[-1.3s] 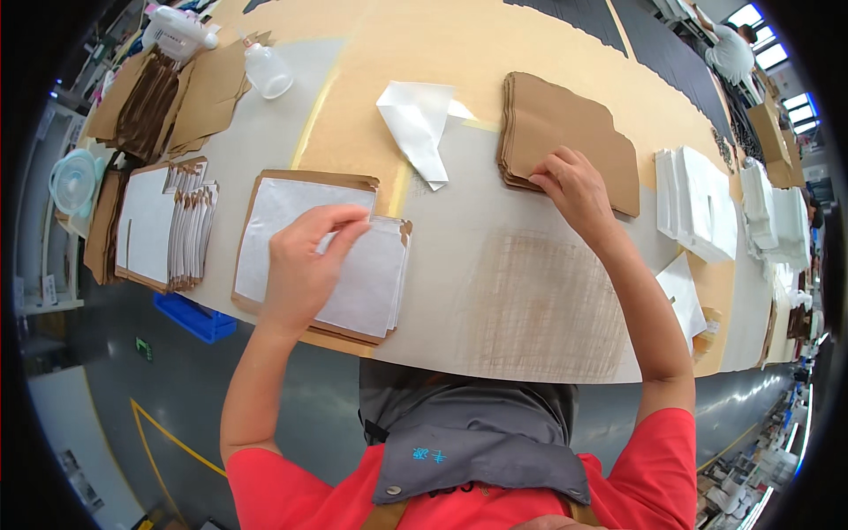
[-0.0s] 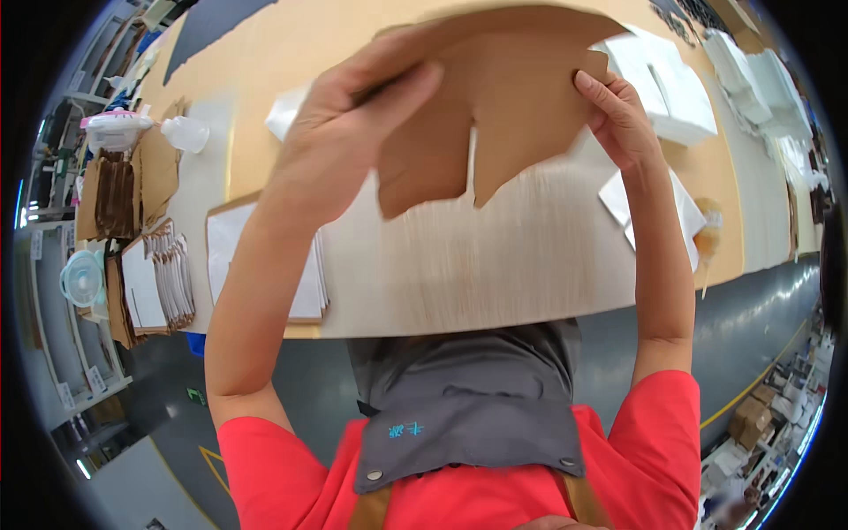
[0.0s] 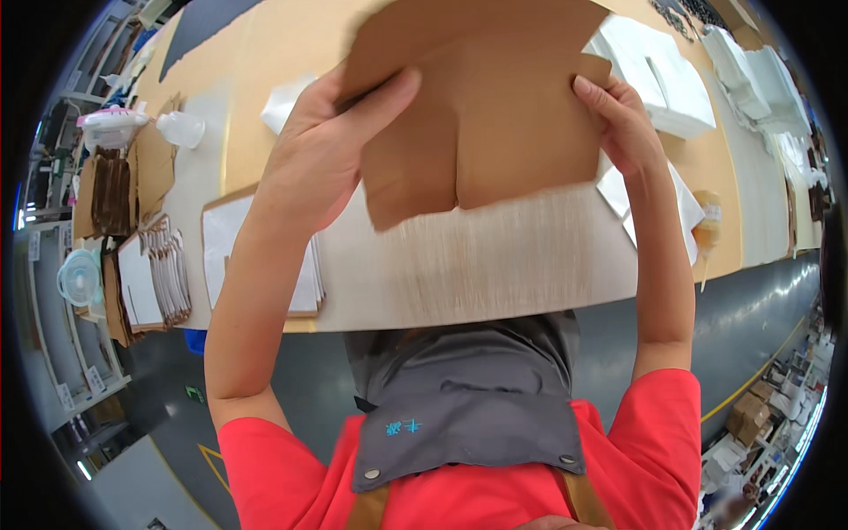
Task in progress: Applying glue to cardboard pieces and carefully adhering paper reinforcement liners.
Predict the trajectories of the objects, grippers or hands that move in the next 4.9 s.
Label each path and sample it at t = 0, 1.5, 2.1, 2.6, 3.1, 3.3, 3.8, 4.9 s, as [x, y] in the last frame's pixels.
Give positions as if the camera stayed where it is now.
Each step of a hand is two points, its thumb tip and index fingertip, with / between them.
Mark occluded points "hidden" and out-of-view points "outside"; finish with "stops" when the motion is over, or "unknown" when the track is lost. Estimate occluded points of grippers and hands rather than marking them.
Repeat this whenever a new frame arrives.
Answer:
brown notched cardboard piece: [480, 106] [496, 220] [486, 230] stops
amber glue squeeze bottle: [708, 219] [720, 221] [702, 210] [616, 181] [524, 202] [509, 206] [510, 216] [616, 219]
left hand: [418, 83]/[435, 50] [511, 293]/[522, 239] [490, 307]/[489, 243] [444, 294]/[426, 242] [445, 293]/[433, 254] [447, 295]/[435, 255] [448, 297]/[435, 256] [425, 291]/[416, 268]
right hand: [580, 83]/[562, 74] [736, 208]/[721, 206] [732, 241]/[712, 197] [639, 210]/[627, 154] [493, 275]/[542, 157] [473, 276]/[514, 168] [478, 283]/[516, 178] [577, 259]/[635, 187]

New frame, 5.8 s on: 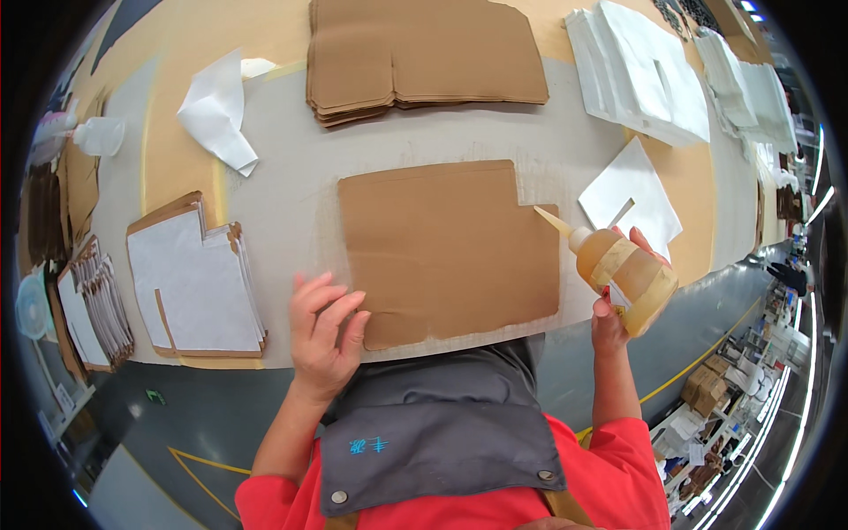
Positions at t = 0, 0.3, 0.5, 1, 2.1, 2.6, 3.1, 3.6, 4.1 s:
amber glue squeeze bottle: [623, 276] [639, 272] [640, 288] [635, 333] [581, 334] [599, 308] [526, 307] [560, 291] [562, 332]
left hand: [365, 312]/[357, 299] [353, 313]/[338, 317] [351, 312]/[334, 318] [347, 298]/[331, 304] [350, 293]/[332, 303] [349, 293]/[332, 305] [361, 301]/[339, 313] [363, 303]/[341, 315] [360, 297]/[340, 309]
right hand: [595, 315]/[653, 243] [622, 301]/[666, 244] [625, 314]/[662, 256] [620, 363]/[656, 304] [588, 357]/[601, 304] [625, 341]/[593, 270] [482, 370]/[549, 258] [527, 343]/[584, 239] [536, 382]/[582, 282]

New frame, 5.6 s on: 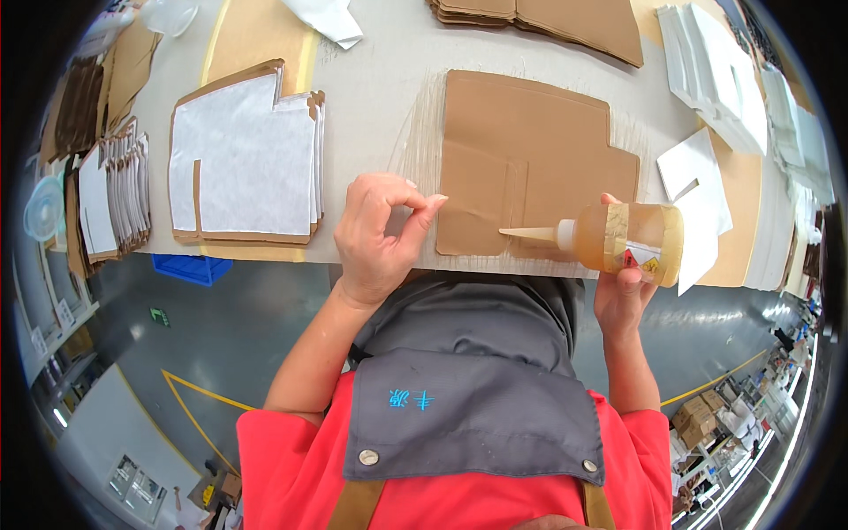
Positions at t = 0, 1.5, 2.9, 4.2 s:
amber glue squeeze bottle: [625, 240] [601, 92] [716, 228] [748, 218]
white slotted paper liner: [697, 196] [697, 196] [697, 196] [701, 220]
left hand: [435, 200]/[415, 203] [439, 207]/[416, 208] [433, 195]/[414, 198] [702, 185]/[708, 154]
right hand: [630, 276]/[638, 201] [616, 98]/[598, 73] [747, 252]/[723, 202] [728, 202]/[723, 201]

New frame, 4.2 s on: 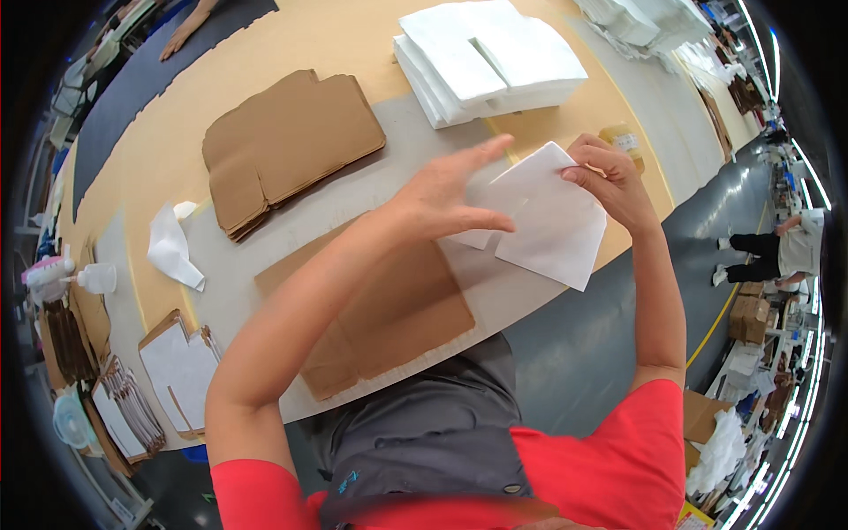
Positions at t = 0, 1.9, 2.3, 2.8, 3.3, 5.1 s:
white slotted paper liner: [543, 215] [370, 304] [362, 306] [355, 302] [353, 303] [349, 304]
left hand: [506, 192]/[499, 152] [303, 317]/[310, 297] [308, 322]/[302, 296] [319, 319]/[303, 291] [319, 319]/[297, 292] [324, 352]/[302, 321]

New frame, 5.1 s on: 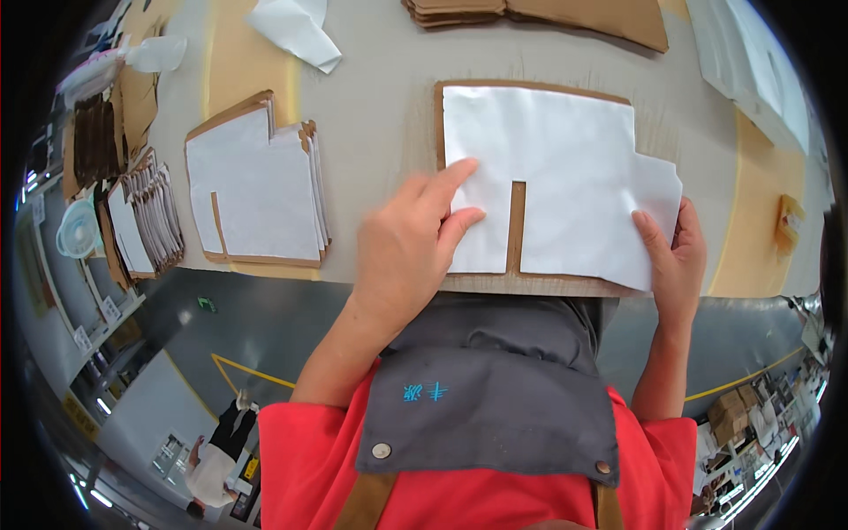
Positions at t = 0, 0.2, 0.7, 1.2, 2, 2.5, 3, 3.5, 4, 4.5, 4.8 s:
left hand: [473, 215]/[465, 166] [475, 197]/[474, 148] [479, 188]/[481, 129] [597, 231]/[632, 183] [613, 269]/[655, 230] [518, 159]/[503, 84] [511, 235]/[507, 154] [509, 309]/[529, 235] [424, 197]/[407, 142] [438, 192]/[425, 142] [463, 172]/[446, 119]
right hand: [641, 210]/[650, 195] [639, 212]/[650, 198] [641, 214]/[656, 190] [637, 234]/[662, 205] [684, 231]/[704, 212] [544, 173]/[568, 96] [542, 255]/[580, 156] [522, 313]/[546, 216] [506, 107]/[506, 95] [510, 102]/[506, 98] [525, 111]/[515, 106]

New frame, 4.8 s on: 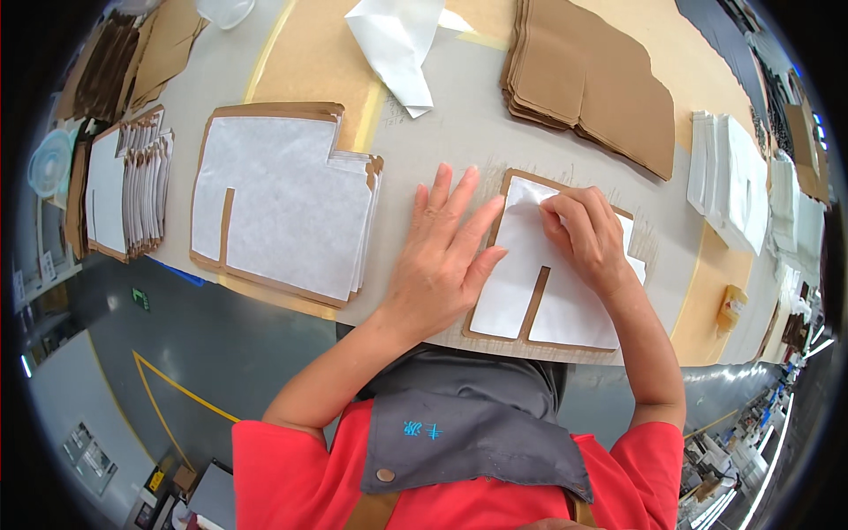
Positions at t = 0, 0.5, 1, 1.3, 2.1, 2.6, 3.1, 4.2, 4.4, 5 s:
brown notched cardboard piece: [556, 265] [556, 265] [556, 265] [556, 265] [556, 265] [556, 265] [556, 265] [557, 263] [571, 281] [399, 250]
white slotted paper liner: [558, 262] [566, 273] [605, 340] [677, 395] [692, 301] stops
white slotted paper liner: hidden hidden [561, 263] [561, 263] [561, 263] [561, 263] [561, 263] [558, 263] [571, 281] [405, 252]
left hand: [501, 249]/[503, 200] [517, 227]/[520, 215] [512, 274]/[520, 239] [491, 257]/[516, 241] [460, 321]/[496, 324] [457, 310]/[501, 307] [567, 365]/[603, 325] [537, 206]/[539, 140] [522, 245]/[497, 150] [302, 271]/[299, 224]
right hand: [553, 207]/[555, 205] [553, 230]/[556, 199] [640, 374]/[641, 375] [741, 414]/[742, 404] [526, 371]/[535, 328] [568, 343]/[588, 299] [632, 219]/[633, 200] [594, 230]/[606, 219] [624, 278]/[636, 266] [516, 223]/[502, 168]

